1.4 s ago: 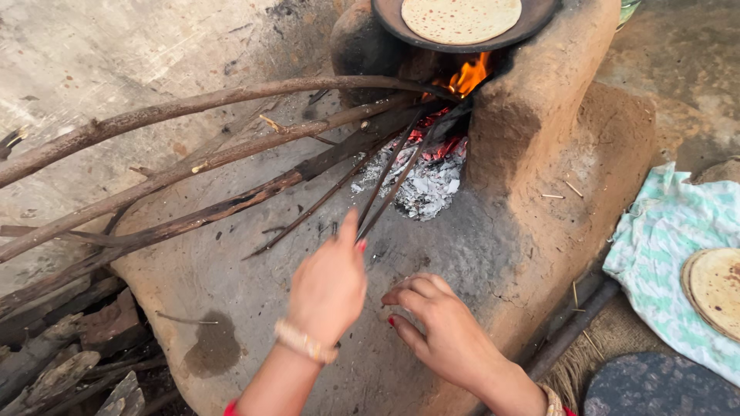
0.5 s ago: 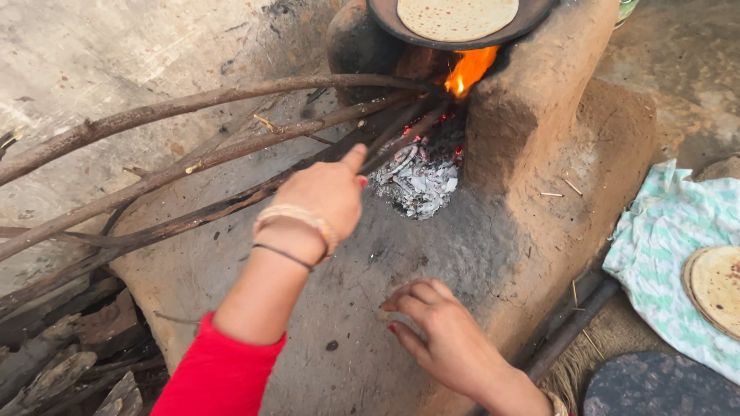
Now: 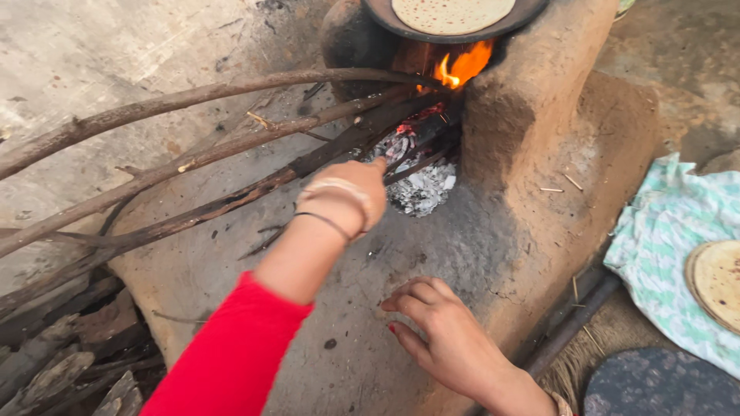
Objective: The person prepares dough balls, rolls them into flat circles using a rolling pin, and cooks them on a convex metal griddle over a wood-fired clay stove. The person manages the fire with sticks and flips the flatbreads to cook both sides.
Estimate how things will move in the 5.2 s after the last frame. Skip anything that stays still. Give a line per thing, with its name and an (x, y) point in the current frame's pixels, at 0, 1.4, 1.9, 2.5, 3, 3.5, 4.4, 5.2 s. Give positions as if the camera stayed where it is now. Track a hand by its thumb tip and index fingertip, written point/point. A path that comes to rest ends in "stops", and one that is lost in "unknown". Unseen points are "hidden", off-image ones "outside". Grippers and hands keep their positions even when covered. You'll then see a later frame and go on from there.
black metal tongs: (405, 165) (431, 150) (391, 173) (373, 137) (394, 134) (366, 154) (360, 188) (339, 224)
left hand: (364, 188)/(374, 161) (424, 156)/(429, 162) (354, 196)/(356, 181) (339, 180)/(339, 155) (373, 158)/(374, 154) (330, 202)/(317, 203) (343, 221)/(330, 219) (314, 279)/(305, 264)
right hand: (396, 331)/(386, 308) (393, 349)/(382, 324) (394, 351)/(382, 328) (389, 356)/(380, 336) (387, 359)/(377, 337) (388, 359)/(376, 338) (389, 361)/(379, 339) (394, 358)/(383, 338)

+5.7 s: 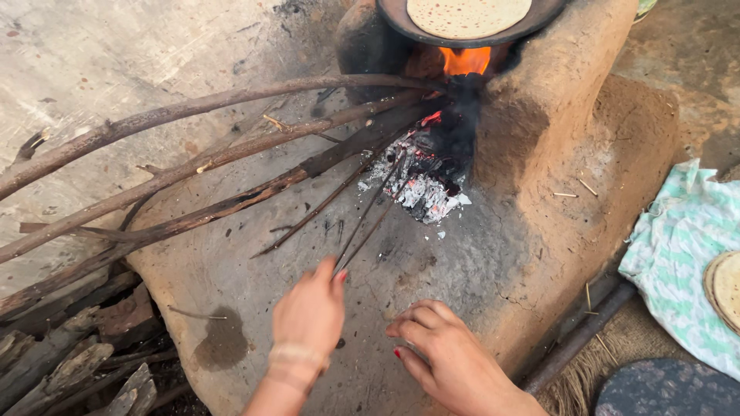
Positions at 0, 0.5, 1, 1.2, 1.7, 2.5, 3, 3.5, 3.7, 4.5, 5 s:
black metal tongs: (364, 225) (388, 185) (321, 285) (300, 300) (297, 270) stops
pale half-cooked flatbread: (468, 14) (468, 14) (468, 14) (468, 14) (468, 14) (462, 44) (400, 33) outside outside outside outside
left hand: (340, 275)/(332, 263) (367, 224)/(357, 224) (297, 346)/(288, 332) (262, 369)/(257, 369) (343, 321)/(318, 274) (450, 161)/(432, 82) (444, 153)/(418, 84) (443, 173)/(414, 106) (446, 180)/(418, 116) (444, 200)/(423, 130) (463, 268)/(447, 202)
right hand: (403, 355)/(390, 334) (403, 354)/(393, 333) (398, 349)/(388, 328) (400, 349)/(388, 328) (416, 263)/(411, 247) (509, 30)/(501, 14) (413, 78)/(434, 69) outside outside (464, 91)/(465, 76) (579, 291)/(562, 250)

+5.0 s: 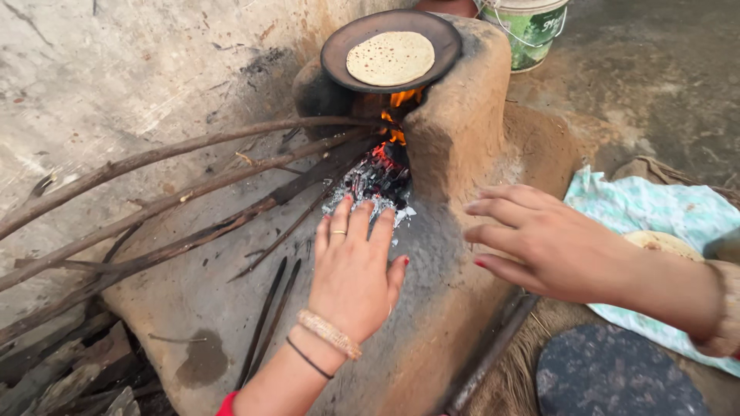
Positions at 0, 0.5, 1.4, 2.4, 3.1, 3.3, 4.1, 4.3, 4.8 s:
left hand: (402, 259)/(385, 208) (499, 300)/(488, 239) (668, 385)/(696, 353) outside outside outside outside stops
right hand: (483, 268)/(471, 239) (571, 301)/(560, 259) (721, 390)/(726, 348) outside outside outside outside outside outside

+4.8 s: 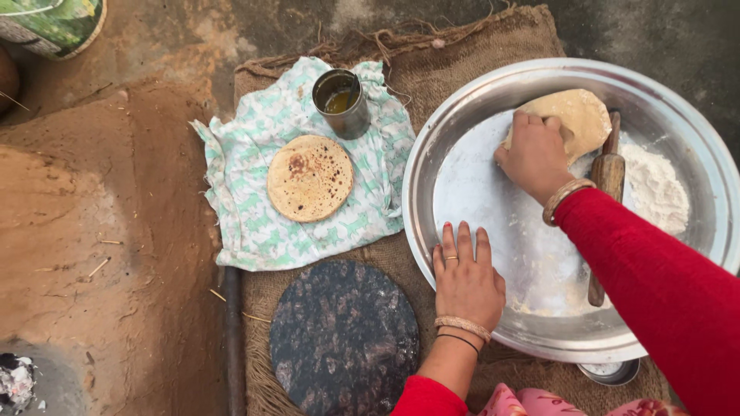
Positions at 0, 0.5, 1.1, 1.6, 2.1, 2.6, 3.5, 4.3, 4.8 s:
large lump of dough: (567, 120) (562, 125) (561, 130) (524, 147) stops
small dough ball: hidden hidden (522, 164) (396, 266) (368, 327) (358, 314) (349, 310) stops
left hand: (492, 272)/(478, 229) (493, 272)/(477, 231) (491, 272)/(477, 233) (389, 284)/(393, 262) (337, 336)/(335, 329) (345, 357)/(318, 331) (346, 357)/(326, 331) stops
right hand: (501, 149)/(520, 118) (508, 185)/(510, 150) (522, 172)/(525, 160) (409, 265)/(405, 258) (362, 341)/(362, 326) (323, 320)/(346, 317) (318, 287)/(340, 290) (325, 299)/(312, 265) (368, 327)/(332, 313)

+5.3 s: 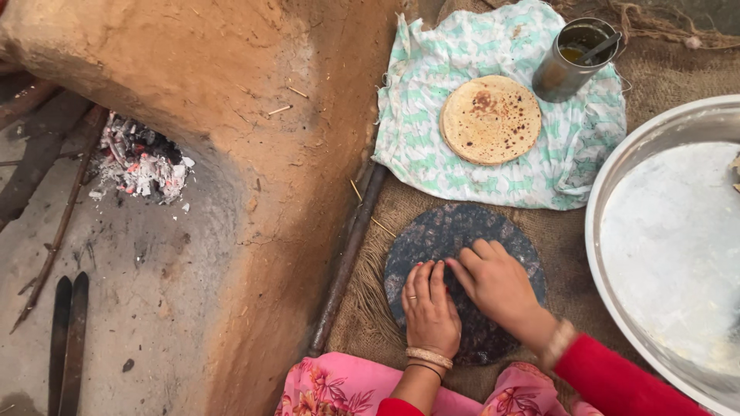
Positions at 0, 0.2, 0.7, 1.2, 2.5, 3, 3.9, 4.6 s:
small dough ball: (476, 277) (478, 286) (476, 299) (482, 257) hidden hidden (472, 283) hidden
right hand: (451, 263)/(466, 264) (444, 241)/(462, 247) (457, 297)/(475, 308) (460, 216)/(477, 226) (488, 279)/(458, 254) (450, 271)/(464, 269) (450, 250)/(467, 259) (457, 266)/(454, 229)

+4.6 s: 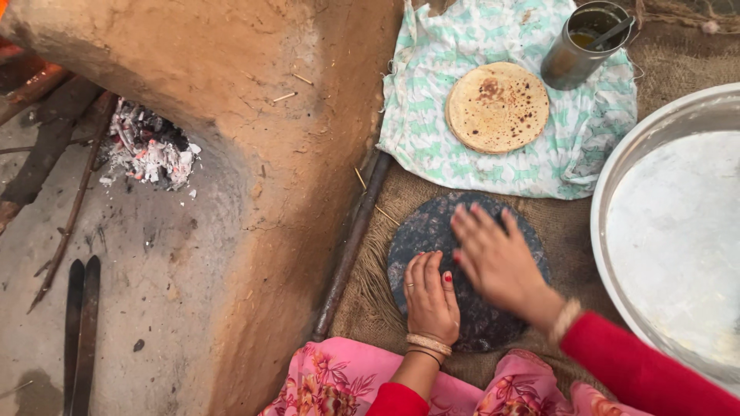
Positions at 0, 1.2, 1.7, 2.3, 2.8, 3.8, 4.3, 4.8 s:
small dough ball: hidden hidden (488, 260) (495, 273) (489, 270) (511, 255) (512, 258) (496, 256)
left hand: (447, 274)/(438, 252) (421, 235)/(423, 221) (440, 217)/(478, 202) (437, 241)/(462, 215) (475, 262)/(422, 172) (454, 247)/(450, 181) (481, 250)/(443, 165) (444, 207)/(413, 154)
right hand: (460, 252)/(459, 216) (467, 252)/(460, 224) (516, 220)/(468, 202) (563, 241)/(515, 149) (584, 208)/(470, 197) (610, 242)/(561, 129) (648, 218)/(533, 159) (614, 244)/(512, 188)

